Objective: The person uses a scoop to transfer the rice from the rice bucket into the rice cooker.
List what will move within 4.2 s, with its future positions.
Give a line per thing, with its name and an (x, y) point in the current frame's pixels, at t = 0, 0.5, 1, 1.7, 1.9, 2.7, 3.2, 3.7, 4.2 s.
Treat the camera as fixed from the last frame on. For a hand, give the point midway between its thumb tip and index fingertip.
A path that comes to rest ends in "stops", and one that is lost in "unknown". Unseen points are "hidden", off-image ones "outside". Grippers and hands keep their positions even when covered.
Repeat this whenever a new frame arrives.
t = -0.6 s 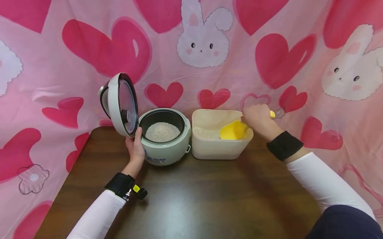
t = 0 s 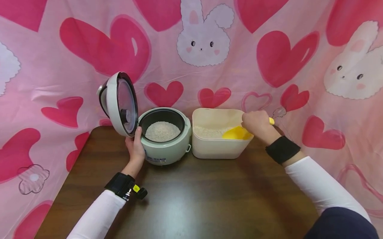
yellow plastic scoop: (239, 133) (237, 135) (231, 135) (223, 136) (223, 135) (220, 129) (220, 122) (216, 120) (204, 119)
right hand: (247, 126) (244, 131) (237, 133) (229, 135) (229, 134) (234, 128) (236, 125) (232, 123) (220, 121)

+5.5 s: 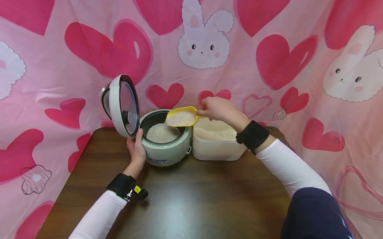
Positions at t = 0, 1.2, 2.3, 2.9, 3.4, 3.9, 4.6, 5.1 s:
yellow plastic scoop: (186, 117) (180, 113) (184, 114) (209, 112) (226, 120) (231, 126) (234, 131) (235, 133)
right hand: (200, 115) (193, 110) (202, 116) (222, 117) (243, 124) (246, 126) (241, 131) (241, 131)

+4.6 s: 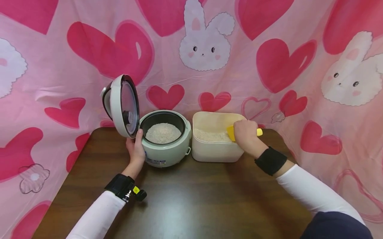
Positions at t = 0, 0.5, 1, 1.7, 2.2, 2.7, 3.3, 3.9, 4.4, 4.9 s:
yellow plastic scoop: (234, 133) (234, 135) (231, 136) (224, 137) (219, 137) (217, 134) (221, 129) (220, 126) (207, 121) (197, 119)
right hand: (240, 133) (241, 133) (237, 133) (230, 137) (226, 137) (229, 134) (236, 130) (236, 129) (224, 123) (212, 118)

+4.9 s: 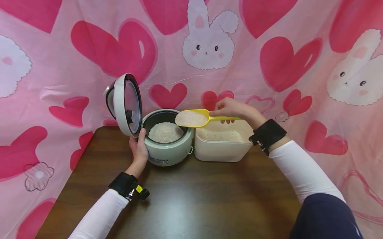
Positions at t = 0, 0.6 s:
yellow plastic scoop: (200, 118) (190, 116)
right hand: (215, 117) (206, 115)

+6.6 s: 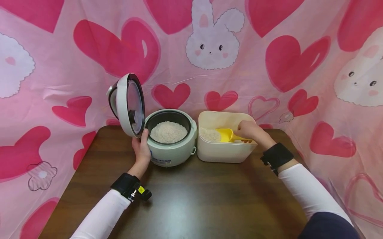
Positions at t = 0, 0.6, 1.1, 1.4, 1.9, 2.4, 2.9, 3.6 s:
yellow plastic scoop: (227, 136) (224, 136) (223, 135) (223, 133) (227, 131) (230, 126) (225, 125) (204, 119)
right hand: (236, 136) (232, 136) (233, 134) (235, 132) (243, 130) (247, 131) (242, 129) (219, 119)

